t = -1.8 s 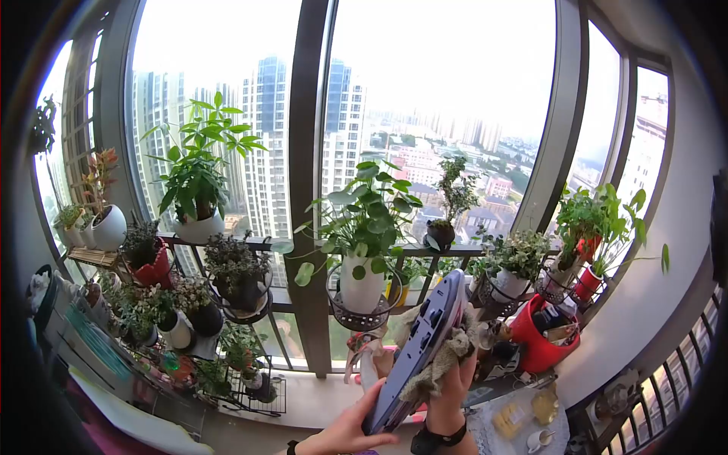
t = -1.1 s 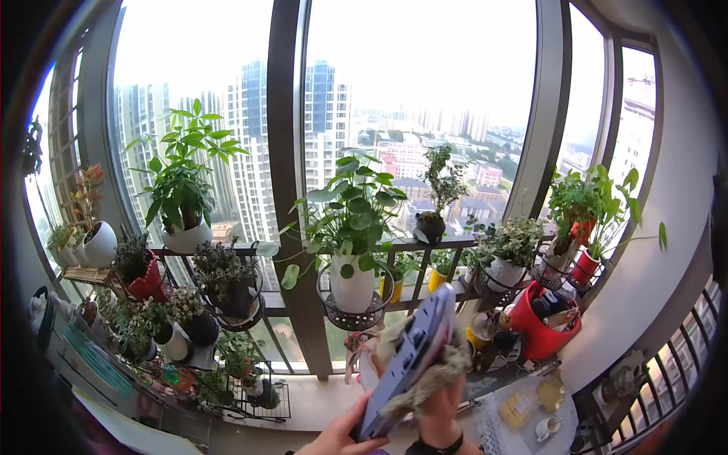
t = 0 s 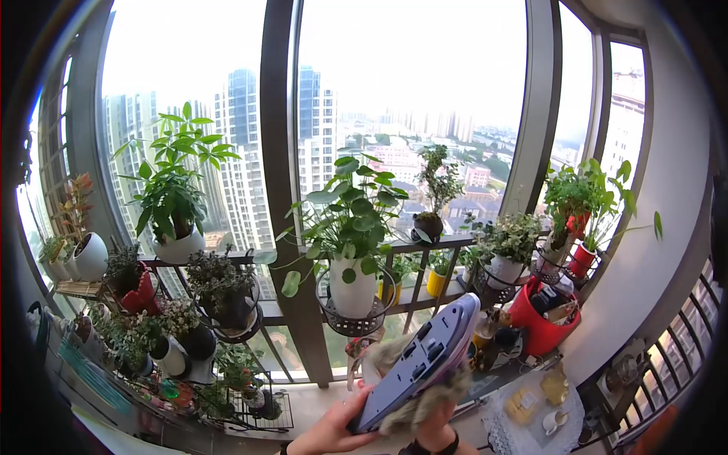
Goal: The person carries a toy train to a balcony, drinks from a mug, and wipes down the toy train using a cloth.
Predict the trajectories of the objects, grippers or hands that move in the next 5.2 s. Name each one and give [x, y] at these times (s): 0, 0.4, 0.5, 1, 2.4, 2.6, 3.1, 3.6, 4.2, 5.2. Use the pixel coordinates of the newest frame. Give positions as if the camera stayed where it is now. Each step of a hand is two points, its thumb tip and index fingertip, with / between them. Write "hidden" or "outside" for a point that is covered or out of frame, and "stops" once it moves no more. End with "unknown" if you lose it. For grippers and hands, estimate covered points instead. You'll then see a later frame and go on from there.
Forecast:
white and red toy train: [417, 364] [408, 343] [425, 341] [410, 329] [398, 362] [422, 361] [369, 357] [347, 342] [380, 323] [391, 323]
olive green cloth: [427, 398] [405, 410] [402, 411] [408, 397] [386, 417] [429, 404] [362, 414] [373, 382] [397, 359] [413, 366]
left hand: [380, 434]/[373, 382] [392, 427]/[372, 379] [386, 422]/[367, 373] [387, 428]/[368, 373] [369, 431]/[352, 381] [386, 442]/[375, 391] [358, 431]/[344, 381] [382, 436]/[360, 383] [390, 423]/[365, 371] [402, 432]/[371, 376]
right hand: [422, 384]/[428, 343] [402, 395]/[427, 362] [406, 395]/[421, 367] [395, 397]/[431, 345] [373, 407]/[390, 382] [411, 401]/[424, 351] [357, 404]/[375, 358] [363, 387]/[366, 329] [386, 356]/[397, 300] [406, 364]/[416, 304]

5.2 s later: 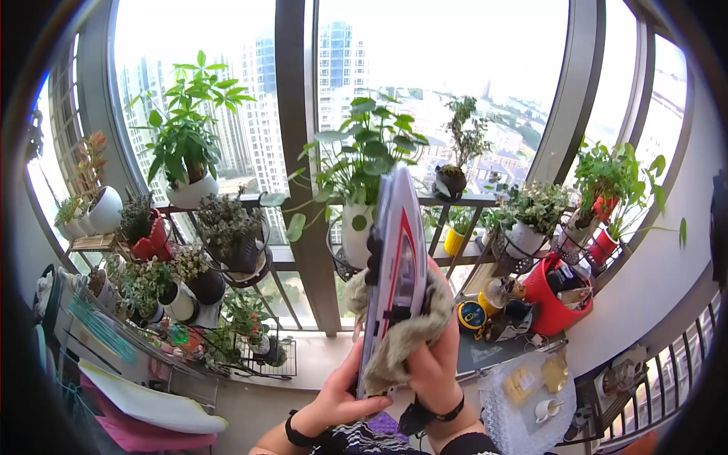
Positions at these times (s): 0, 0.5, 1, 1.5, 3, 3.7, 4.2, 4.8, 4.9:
white and red toy train: [392, 279] [408, 243] [407, 298] [433, 249] [413, 298] [390, 224] [351, 353] [427, 337] [426, 328]
olive green cloth: [407, 332] [402, 328] [408, 329] [417, 362] [434, 302] [426, 340] [404, 360] [430, 332] [398, 327]
left hand: [388, 400]/[366, 334] [383, 381]/[364, 301] [366, 404]/[366, 335] [400, 383]/[378, 321] [357, 422]/[378, 372] [366, 387]/[346, 322] [329, 372]/[346, 325] [361, 378]/[346, 340] [350, 374]/[336, 340]
right hand: [399, 328]/[421, 261] [385, 326]/[415, 260] [406, 315]/[422, 261] [396, 361]/[462, 302] [410, 328]/[436, 267] [406, 360]/[460, 272] [393, 367]/[360, 330] [409, 363]/[402, 326] [386, 365]/[376, 330]

